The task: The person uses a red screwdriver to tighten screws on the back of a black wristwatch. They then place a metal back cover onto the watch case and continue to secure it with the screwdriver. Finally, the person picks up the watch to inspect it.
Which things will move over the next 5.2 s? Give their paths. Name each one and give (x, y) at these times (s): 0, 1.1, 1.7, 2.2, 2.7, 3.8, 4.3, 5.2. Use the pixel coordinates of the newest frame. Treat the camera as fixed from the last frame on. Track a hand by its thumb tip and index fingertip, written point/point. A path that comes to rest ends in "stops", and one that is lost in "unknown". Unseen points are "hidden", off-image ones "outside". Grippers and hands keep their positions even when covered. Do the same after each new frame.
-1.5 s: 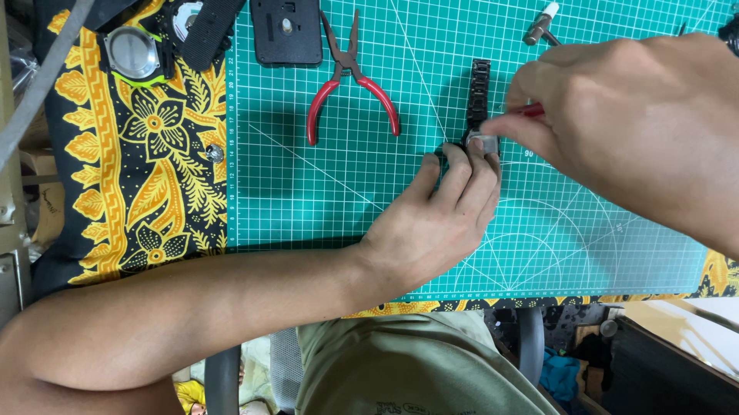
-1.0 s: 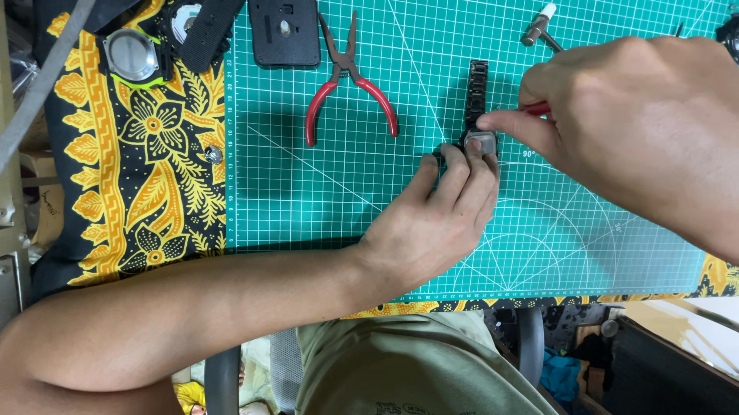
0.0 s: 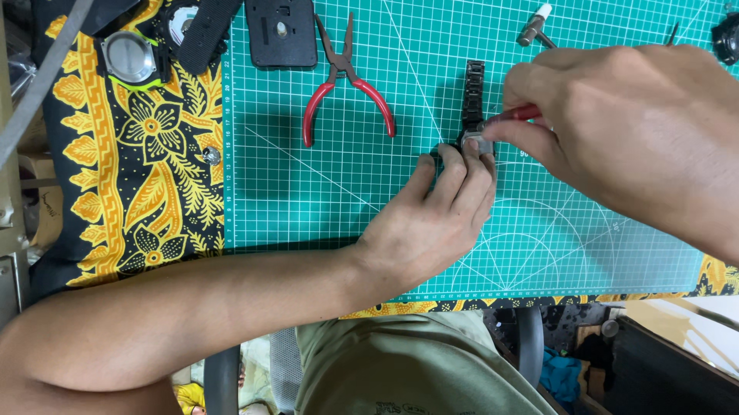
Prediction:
red precision screwdriver: (525, 113) (526, 115) (517, 114) (542, 107) (602, 76) (576, 96) (577, 91) (522, 105)
left hand: (475, 179)/(484, 146) (475, 181)/(485, 147) (475, 183)/(486, 148) (472, 180)/(489, 146) (497, 205)/(499, 148) (496, 205)/(495, 143) stops
right hand: (490, 130)/(538, 118) (487, 132)/(558, 127) (485, 141)/(519, 110) (501, 127)/(527, 117) (630, 63)/(603, 66) (590, 94)/(574, 83) (589, 87)/(574, 79) (509, 100)/(513, 99)

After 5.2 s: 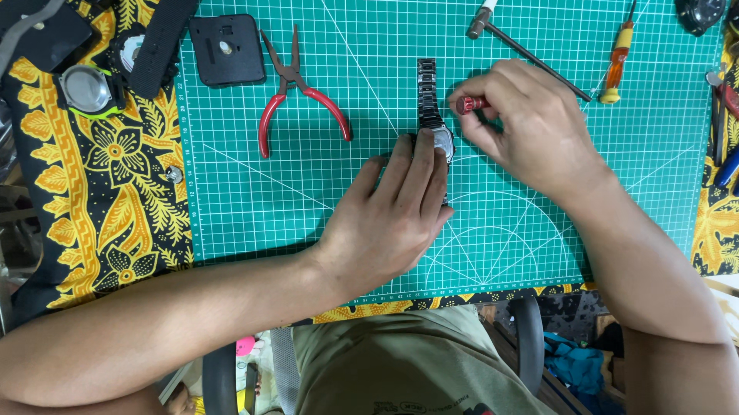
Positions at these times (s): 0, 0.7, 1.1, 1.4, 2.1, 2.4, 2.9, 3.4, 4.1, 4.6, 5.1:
red precision screwdriver: (471, 105) (485, 153) (486, 151) (483, 150) (482, 144) (482, 143) (484, 147) (486, 144) (518, 148) (508, 146) (509, 148)
right hand: (458, 101)/(461, 100) (453, 172)/(447, 157) (454, 171)/(445, 158) (452, 168)/(445, 156) (449, 164)/(447, 151) (449, 163)/(452, 153) (451, 167)/(445, 154) (455, 160)/(446, 149) (524, 156)/(505, 142) (512, 154)/(495, 143) (495, 161)/(489, 149)

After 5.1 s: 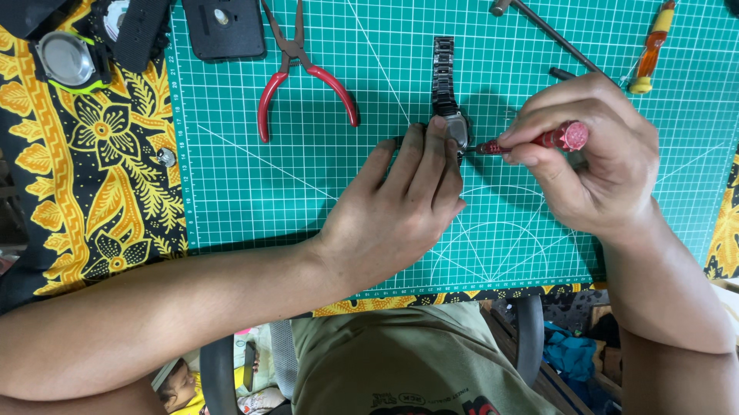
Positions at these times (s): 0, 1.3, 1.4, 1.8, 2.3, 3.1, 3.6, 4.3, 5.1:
red precision screwdriver: (533, 141) (527, 141) (531, 137) (525, 132) (514, 144) (515, 144) (520, 137) (516, 141) (516, 143)
left hand: (468, 193)/(449, 144) (469, 204)/(460, 138) stops
right hand: (518, 155)/(510, 140) (504, 159)/(522, 131) (496, 160)/(534, 127) (487, 154)/(537, 128) (501, 165)/(511, 128) (501, 166)/(506, 133) (488, 159)/(515, 123) (508, 164)/(525, 137) (496, 167)/(513, 137)

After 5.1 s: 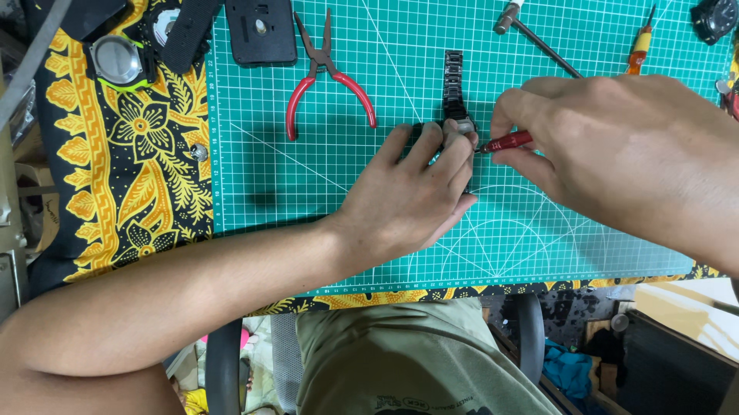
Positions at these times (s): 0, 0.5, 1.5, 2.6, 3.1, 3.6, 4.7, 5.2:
black wristwatch with metal band: (460, 133) (459, 133) (459, 132) (461, 132) (460, 130) (469, 136) (470, 114) (473, 113)
red precision screwdriver: (520, 138) (526, 136) (526, 136) (533, 137) (538, 131) (563, 55) (540, 63) (540, 63)
left hand: (476, 199)/(465, 136) (475, 198)/(467, 134) (477, 199)/(466, 133) (477, 197)/(467, 131) (477, 197)/(468, 131) (461, 158)/(494, 112) (443, 123)/(442, 112) (447, 123)/(453, 101)
right hand: (501, 161)/(517, 134) (497, 166)/(517, 111) (497, 158)/(543, 141) (502, 156)/(549, 137) (501, 154)/(549, 142) (535, 68)/(544, 41) (503, 150)/(493, 117) (483, 137)/(493, 93)

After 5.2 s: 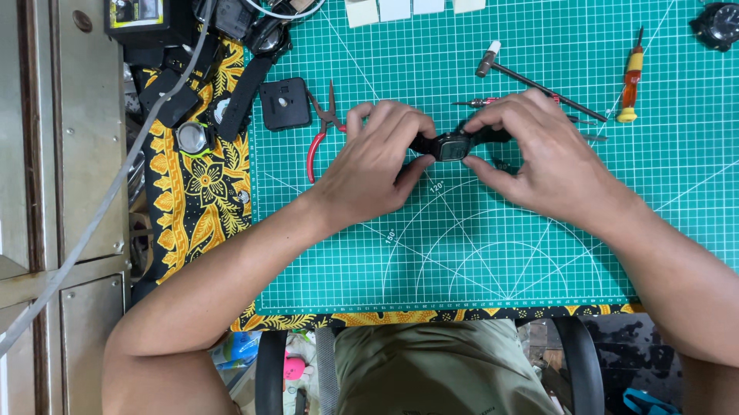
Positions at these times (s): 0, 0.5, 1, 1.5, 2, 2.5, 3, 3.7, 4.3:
black wristwatch with metal band: (451, 148) (451, 143) (444, 146) (452, 145) (453, 144) (454, 135) (446, 128) (462, 111) (475, 98)
left hand: (429, 158)/(430, 140) (429, 151)/(440, 131) (416, 166)/(431, 138) (433, 163)/(430, 141) (437, 160)/(433, 141) (431, 144)/(433, 135) (404, 101)/(400, 90) (391, 97)/(403, 77) (386, 97)/(397, 62)
right hand: (467, 166)/(469, 129) (466, 165)/(468, 127) (482, 160)/(462, 151) (474, 158)/(464, 122) (474, 158)/(465, 123) (476, 146)/(471, 119) (481, 148)/(469, 104) (510, 118)/(505, 91) (526, 92)/(530, 74)

